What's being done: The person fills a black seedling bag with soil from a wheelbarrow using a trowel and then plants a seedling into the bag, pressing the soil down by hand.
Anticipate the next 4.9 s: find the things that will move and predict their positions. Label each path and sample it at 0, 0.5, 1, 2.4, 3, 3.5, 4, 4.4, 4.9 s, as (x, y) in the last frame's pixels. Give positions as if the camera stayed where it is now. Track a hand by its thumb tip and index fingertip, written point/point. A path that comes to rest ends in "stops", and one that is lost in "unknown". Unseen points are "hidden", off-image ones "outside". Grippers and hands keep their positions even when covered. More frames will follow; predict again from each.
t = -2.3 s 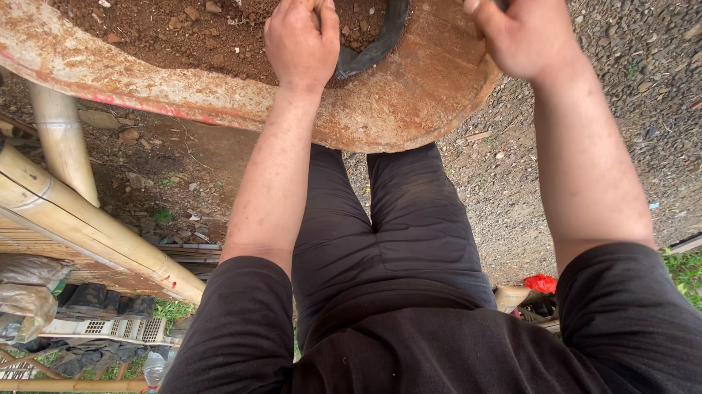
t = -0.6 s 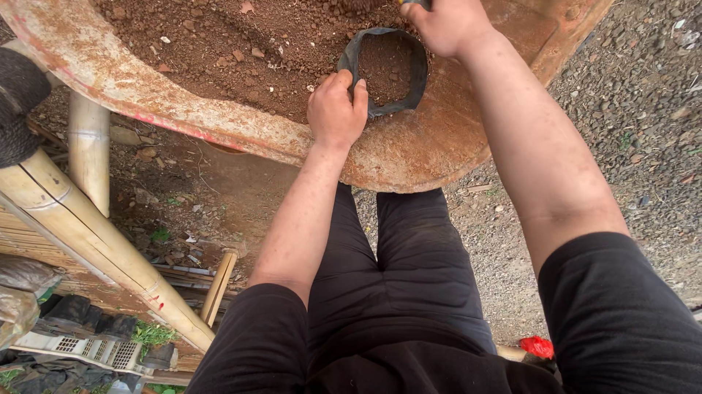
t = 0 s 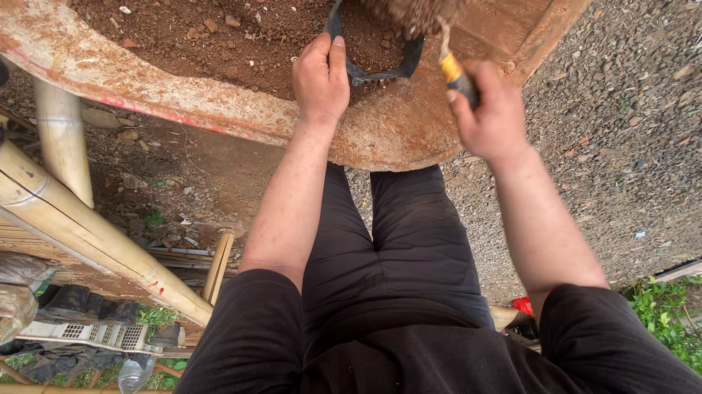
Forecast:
black seedling bag: (378, 47) (376, 46) (374, 45) (188, 350) (195, 378) (142, 364) (105, 346) (95, 325) (108, 305)
trowel with yellow and black handle: (441, 38) (455, 28) hidden outside stops
left hand: (337, 39)/(342, 58) (344, 40)/(338, 54) (351, 58)/(351, 69) (183, 369)/(200, 358) (200, 393)/(211, 383) (150, 381)/(164, 373) (112, 369)/(126, 363) (98, 341)/(109, 335) (100, 320)/(111, 318)
right hand: (449, 90)/(459, 72) (448, 40)/(460, 28) (412, 24)/(416, 17) (194, 370)/(199, 358) outside/(186, 392) (131, 379)/(132, 370) (90, 353)/(95, 344) (79, 331)/(80, 324) (100, 300)/(104, 292)

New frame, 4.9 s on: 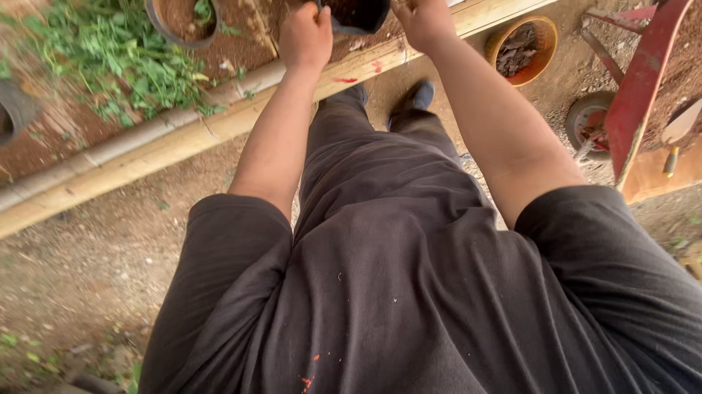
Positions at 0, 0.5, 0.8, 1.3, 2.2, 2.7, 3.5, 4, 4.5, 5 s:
black seedling bag: (356, 15) outside outside outside outside outside outside outside outside hidden
trowel with yellow and black handle: (681, 128) (681, 128) (681, 128) (681, 128) (681, 128) (681, 128) (670, 143) (663, 153) (652, 97) (555, 48)
left hand: (326, 8)/(320, 23) (409, 4)/(401, 5) (530, 48)/(527, 45) (635, 113)/(634, 111) outside outside (655, 116)/(659, 104) (621, 127)/(626, 112) (500, 124)/(499, 106) (388, 181)/(381, 173)
right hand: (398, 11)/(411, 15) (513, 148)/(510, 153) (571, 205)/(565, 208) (606, 245)/(602, 246) (683, 235)/(673, 236) outside (633, 161)/(629, 163) (671, 171)/(661, 167) (657, 154)/(657, 149) (610, 125)/(612, 110)

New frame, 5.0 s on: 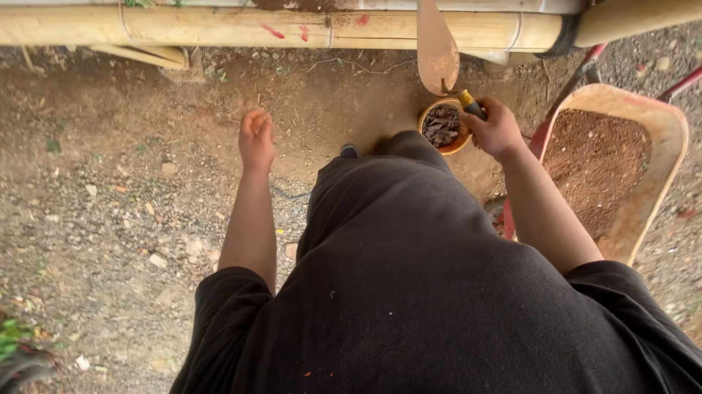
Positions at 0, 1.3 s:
trowel with yellow and black handle: (442, 68) outside
left hand: (270, 118)/(267, 111) (261, 74)/(251, 63)
right hand: (465, 116)/(470, 109) outside

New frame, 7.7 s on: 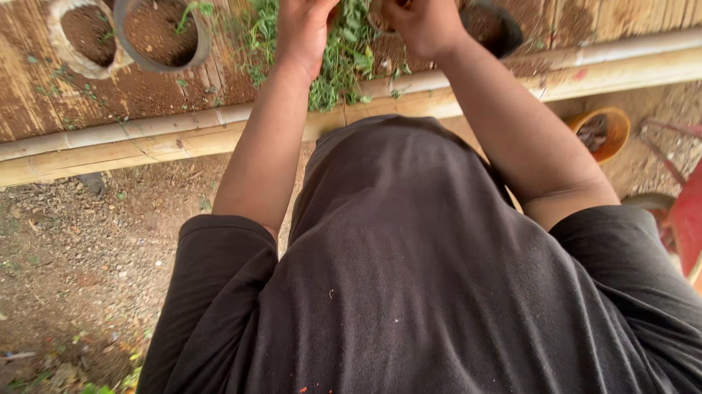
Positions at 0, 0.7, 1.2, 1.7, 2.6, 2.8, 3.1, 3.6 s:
green leafy seedling: hidden outside outside (404, 19) hidden hidden hidden hidden
left hand: outside outside outside (278, 50)/(273, 39) (272, 47)/(273, 44) (278, 40)/(270, 32) (291, 1)/(292, 11) (309, 15)/(307, 24)
right hand: (387, 2)/outside outside outside (399, 39)/(401, 38) (452, 108)/(452, 109) (434, 84)/(434, 85) (364, 31)/(366, 24) (370, 24)/(374, 21)

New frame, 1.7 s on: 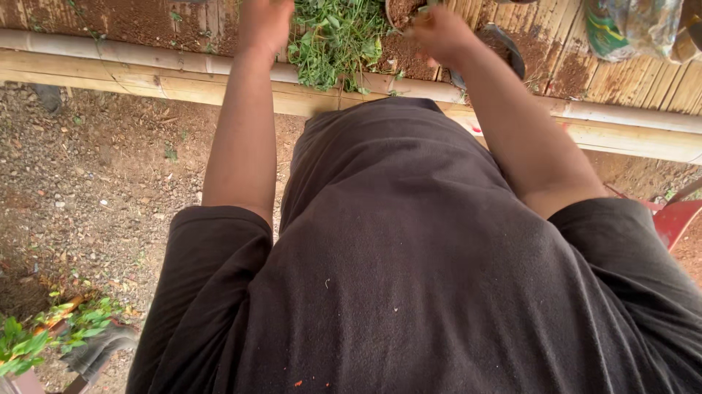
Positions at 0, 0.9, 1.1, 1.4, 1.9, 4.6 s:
left hand: (285, 4)/outside (280, 1)/outside outside outside outside unknown
right hand: (411, 33)/(414, 33) (443, 118)/(442, 119) (433, 89)/(432, 91) (378, 13)/(383, 7) (387, 9)/(391, 7) (378, 13)/(383, 24)

